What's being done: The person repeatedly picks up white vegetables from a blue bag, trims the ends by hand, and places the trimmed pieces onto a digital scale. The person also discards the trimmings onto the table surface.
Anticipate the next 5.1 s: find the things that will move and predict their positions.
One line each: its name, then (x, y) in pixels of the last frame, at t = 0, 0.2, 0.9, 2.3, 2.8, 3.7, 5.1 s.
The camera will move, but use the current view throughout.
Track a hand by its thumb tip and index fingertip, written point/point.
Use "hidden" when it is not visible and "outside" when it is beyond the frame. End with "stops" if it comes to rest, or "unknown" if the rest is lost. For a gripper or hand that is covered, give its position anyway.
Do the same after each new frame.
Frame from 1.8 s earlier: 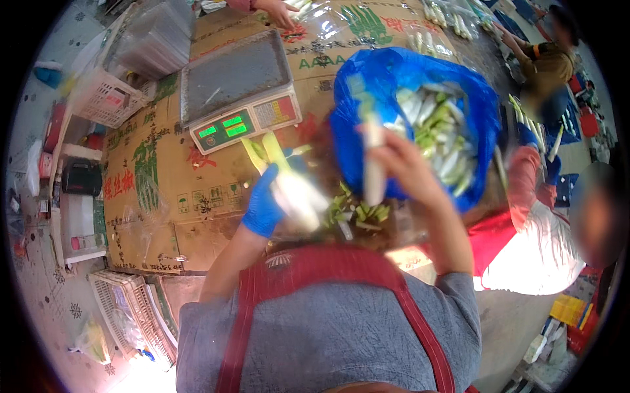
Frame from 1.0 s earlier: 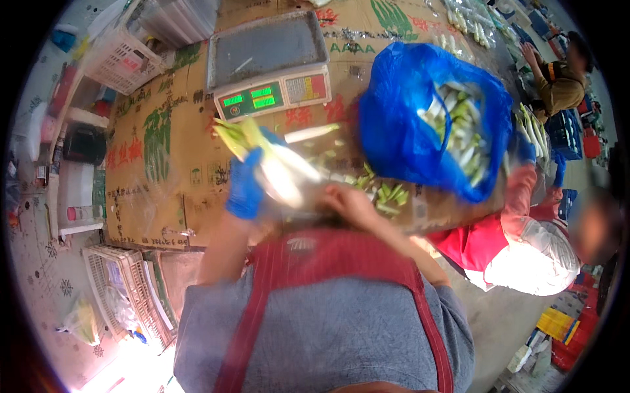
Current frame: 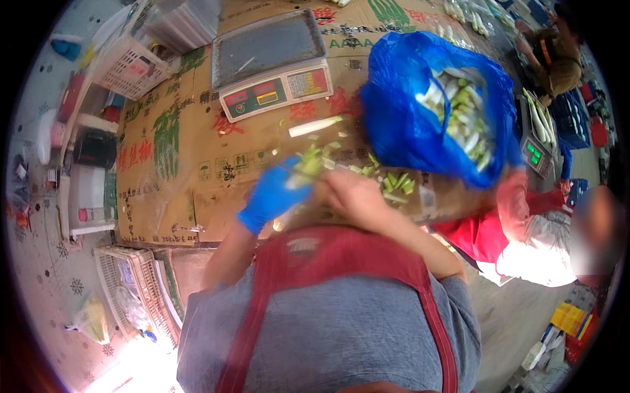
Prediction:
bunch of white vegetable stalks: (300, 177) (308, 179) (236, 66) (266, 44) stops
small knife: (323, 178) (328, 177) hidden hidden (315, 202) (315, 202) hidden
left hand: (306, 188)/(301, 162) (317, 193)/(313, 165) (257, 67)/(254, 48) (276, 151)/(276, 142) (262, 37)/(256, 23) (312, 166)/(315, 159) (346, 167)/(360, 162)
right hand: (329, 191)/(330, 179) (337, 190)/(340, 181) (353, 201)/(356, 200) (336, 203)/(331, 197) (348, 201)/(342, 195) (402, 109)/(396, 99) (348, 204)/(333, 193)

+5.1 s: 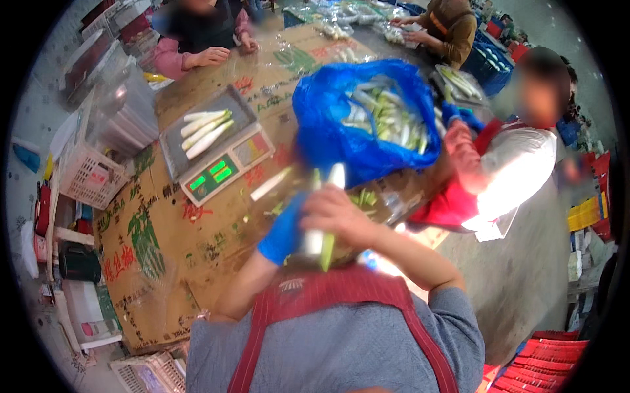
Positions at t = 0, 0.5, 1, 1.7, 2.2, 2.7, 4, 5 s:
pair of white vegetable stalks: (323, 218) (296, 222) (286, 217) (262, 218) (249, 223) (263, 231) (284, 239) (273, 255)
small knife: hidden hidden hidden hidden hidden hidden (310, 220) (295, 212)
left hand: (307, 206)/(316, 197) (284, 209)/(293, 199) (283, 213)/(283, 201) (242, 209)/(248, 196) (239, 213)/(230, 197) (267, 218)/(264, 203) (296, 237)/(294, 217) (287, 245)/(288, 227)
right hand: (321, 230)/(305, 226) (310, 222)/(306, 194) (303, 197)/(289, 189) (289, 231)/(285, 217) (312, 252)/(307, 245) (323, 232)/(316, 227) (315, 225)/(314, 220) (301, 222)/(304, 217)

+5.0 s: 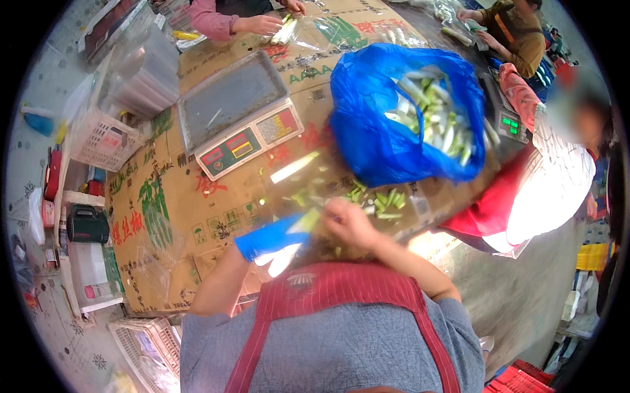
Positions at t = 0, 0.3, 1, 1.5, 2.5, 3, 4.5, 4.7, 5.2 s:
pair of white vegetable stalks: (287, 244) (251, 221) (236, 103) (238, 97) stops
pair of white vegetable stalks: hidden hidden hidden hidden (276, 172) (263, 214) (244, 207) (221, 128) (243, 105)
small knife: (319, 206) (324, 214) (335, 228) (335, 228) (335, 228) (335, 203) (326, 215) stops
left hand: (304, 237)/(309, 216) (270, 213)/(270, 194) (254, 107)/(249, 84) (232, 162)/(221, 141) (265, 165)/(269, 145) (247, 213)/(258, 179) (237, 191)/(245, 176) (239, 137)/(226, 112) (267, 107)/(252, 78)
right hand: (324, 218)/(328, 212) (341, 217)/(342, 211) (410, 154)/(405, 144) (416, 91)/(427, 92) (353, 215)/(347, 191) (348, 217)/(346, 205) (337, 227)/(343, 221) (338, 230)/(342, 225) (341, 231)/(343, 225)

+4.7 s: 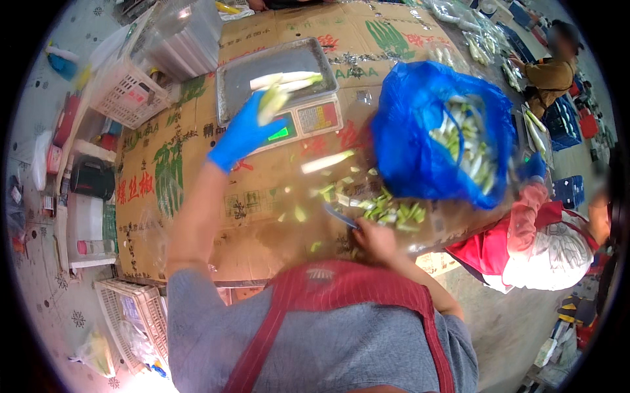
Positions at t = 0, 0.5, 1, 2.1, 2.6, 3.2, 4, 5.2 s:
pair of white vegetable stalks: (268, 106) (288, 88) (285, 89) (285, 89) (289, 89) (264, 87) hidden hidden
slim white vegetable stalk: (326, 162) (326, 162) (326, 162) (326, 162) (322, 163) (289, 84) (272, 86) (272, 86)
thick white vegetable stalk: hidden hidden (286, 94) (286, 94) (287, 94) (265, 154) (303, 205) (248, 194)
small knife: (344, 219) (346, 218) (341, 221) hidden (349, 241) stops
left hand: (285, 119)/(274, 91) (311, 95)/(301, 63) (187, 102)/(171, 89) (262, 76)/(264, 69) (280, 102)/(276, 91) (259, 172)/(258, 156) (298, 221)/(298, 205) (329, 178)/(326, 160)
right hand: (356, 232)/(360, 227) (358, 233)/(360, 228) (355, 238)/(356, 228) (351, 197)/(348, 189) (337, 169)/(331, 160) (310, 93)/(306, 81) (330, 165)/(326, 161) (390, 228)/(388, 223)

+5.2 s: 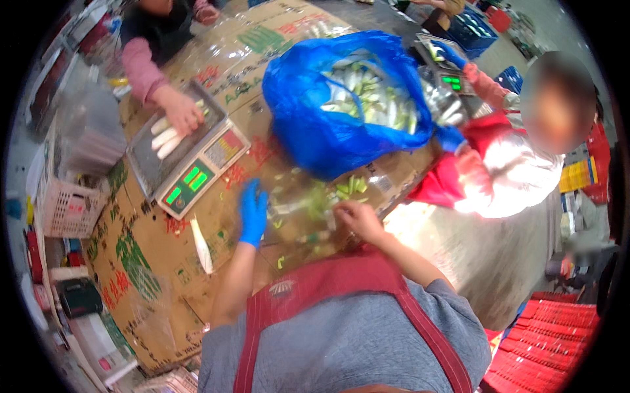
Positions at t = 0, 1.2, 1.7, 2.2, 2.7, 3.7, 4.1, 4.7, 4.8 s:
bunch of white vegetable stalks: hidden hidden hidden (381, 50) (277, 209) (227, 202) (222, 203) (236, 205) (232, 205)
left hand: (264, 195)/(255, 180) (247, 218)/(248, 210) (247, 220)/(248, 212) (249, 215)/(236, 197) (298, 217)/(265, 183) (240, 206)/(229, 193) (200, 214)/(213, 188) (231, 214)/(233, 190) (218, 211)/(227, 186)
right hand: (339, 213)/(336, 209) (378, 102)/(369, 87) (375, 83)/(373, 79) (401, 53)/(402, 48) (273, 225)/(275, 208) (242, 214)/(231, 174) (264, 214)/(254, 196) (274, 227)/(270, 202) (274, 230)/(270, 207)

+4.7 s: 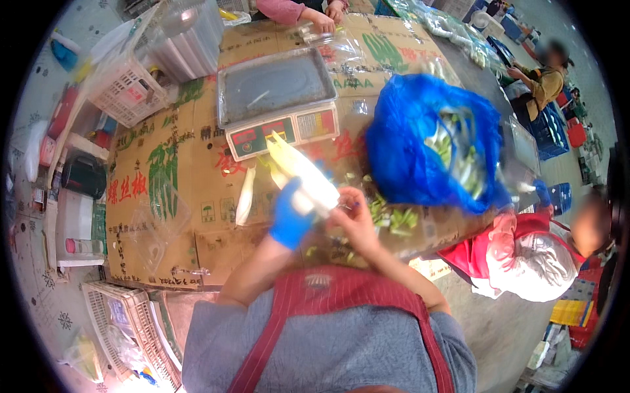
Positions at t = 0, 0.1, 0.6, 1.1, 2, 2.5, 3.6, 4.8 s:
bunch of white vegetable stalks: (303, 177) (300, 175) (303, 164) (271, 159) (295, 204) (308, 212) (268, 195) (269, 87)
small knife: (342, 242) (342, 242) (342, 242) (342, 242) (366, 208) (345, 202) (349, 212) (317, 234)
left hand: (297, 182)/(304, 162) (287, 173)/(302, 156) (293, 166)/(307, 146) (262, 165)/(281, 151) (301, 229)/(290, 196) (312, 236)/(301, 206) (274, 213)/(273, 186) (232, 181)/(225, 172)
right hand: (332, 213)/(339, 189) (331, 215)/(337, 194) (324, 205)/(332, 197) (348, 177)/(324, 170) (367, 233)/(368, 223) (353, 222)/(345, 206) (354, 222)/(351, 212) (337, 247)/(332, 235)

